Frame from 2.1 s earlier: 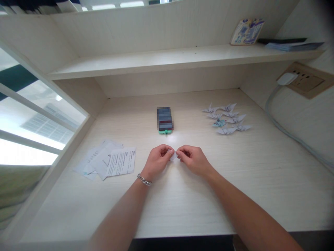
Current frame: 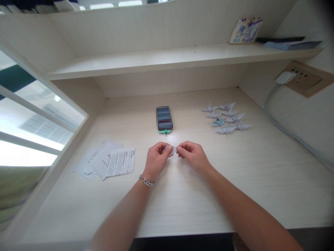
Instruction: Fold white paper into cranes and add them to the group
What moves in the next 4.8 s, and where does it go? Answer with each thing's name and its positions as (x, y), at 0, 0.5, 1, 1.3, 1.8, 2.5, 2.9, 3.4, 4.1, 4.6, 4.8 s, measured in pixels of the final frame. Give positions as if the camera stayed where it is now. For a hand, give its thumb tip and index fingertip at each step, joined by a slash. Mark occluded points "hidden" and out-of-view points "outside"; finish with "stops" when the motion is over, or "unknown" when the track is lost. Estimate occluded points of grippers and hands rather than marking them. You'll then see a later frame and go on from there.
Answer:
folded white origami paper: (174, 151) (177, 161) (186, 150) (176, 163) (177, 152) (169, 150) (175, 153) (182, 151) (176, 157) (175, 162) (182, 153)
left hand: (173, 149)/(173, 148) (175, 156)/(178, 159) (170, 157)/(172, 160) (175, 156)/(177, 159) (175, 151)/(175, 150) (168, 147)/(168, 149) (174, 151)/(175, 153) (169, 154)/(171, 156) (173, 154)/(173, 156) (175, 156)/(177, 159) (169, 157)/(171, 158)
right hand: (178, 149)/(177, 151) (179, 153)/(178, 154) (187, 144)/(187, 147) (177, 154)/(176, 156) (181, 146)/(180, 147) (184, 153)/(182, 155) (179, 149)/(178, 150) (186, 146)/(185, 148) (188, 154)/(185, 155) (180, 155)/(178, 157) (185, 149)/(185, 150)

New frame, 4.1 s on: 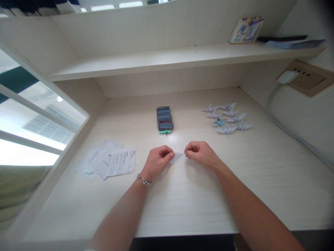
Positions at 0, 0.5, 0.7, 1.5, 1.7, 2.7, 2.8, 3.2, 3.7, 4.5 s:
folded white origami paper: (177, 157) (175, 162) (182, 153) (176, 157) (175, 162) (176, 160) (177, 159) (176, 154) (177, 150) (176, 147)
left hand: (174, 154)/(174, 156) (175, 156)/(177, 159) (170, 157)/(172, 158) (174, 154)/(174, 156) (176, 156)/(178, 160) (176, 155)/(178, 157) (176, 156)/(177, 158) (173, 151)/(175, 153) (175, 152)/(176, 147) (173, 148)/(174, 147)
right hand: (188, 154)/(186, 155) (180, 155)/(179, 157) (186, 149)/(185, 150) (183, 151)/(182, 153) (179, 155)/(178, 158) (181, 154)/(179, 156) (183, 155)/(180, 157) (182, 148)/(180, 150) (180, 147)/(179, 147) (180, 145)/(178, 148)

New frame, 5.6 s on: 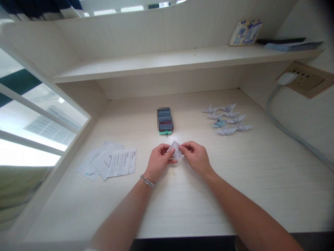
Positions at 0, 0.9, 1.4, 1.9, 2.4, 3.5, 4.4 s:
left hand: (176, 150)/(175, 150) (175, 148)/(174, 150) (173, 147)/(174, 149) (172, 146)/(175, 147) (180, 156)/(174, 139) (180, 157)/(180, 141) (176, 152)/(174, 140)
right hand: (181, 147)/(180, 148) (183, 148)/(178, 145) (182, 148)/(178, 145) (178, 151)/(177, 150) (180, 147)/(178, 150) (181, 147)/(175, 150) (180, 148)/(173, 150)

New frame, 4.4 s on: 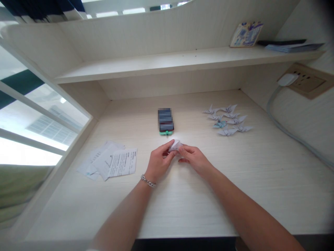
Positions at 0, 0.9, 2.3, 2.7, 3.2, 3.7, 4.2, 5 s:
folded white origami paper: (175, 146) (177, 146) (172, 155) (172, 155) (173, 156) (173, 156) (175, 158) (175, 159)
left hand: (177, 153)/(175, 141) (174, 151)/(176, 150) (174, 150)/(175, 147) (175, 151)/(176, 148) (174, 155)/(177, 146) (174, 153)/(176, 146) (175, 155)/(177, 149) (178, 157)/(180, 159)
right hand: (180, 149)/(173, 150) (182, 148)/(182, 144) (177, 154)/(174, 155) (176, 153)/(175, 152) stops

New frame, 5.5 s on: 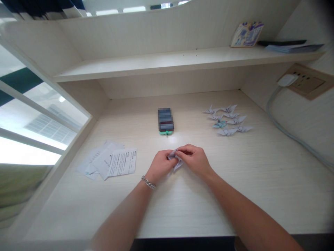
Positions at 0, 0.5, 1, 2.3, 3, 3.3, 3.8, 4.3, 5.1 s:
folded white origami paper: (175, 160) (176, 161) (174, 157) (172, 154) (174, 154) (175, 155) stops
left hand: (177, 159)/(180, 161) (177, 161)/(181, 163) (176, 155)/(178, 153) (176, 155)/(177, 142) (173, 154)/(175, 147) (173, 154)/(176, 149) (174, 153)/(176, 149) (175, 152)/(176, 150) (177, 154)/(176, 154)

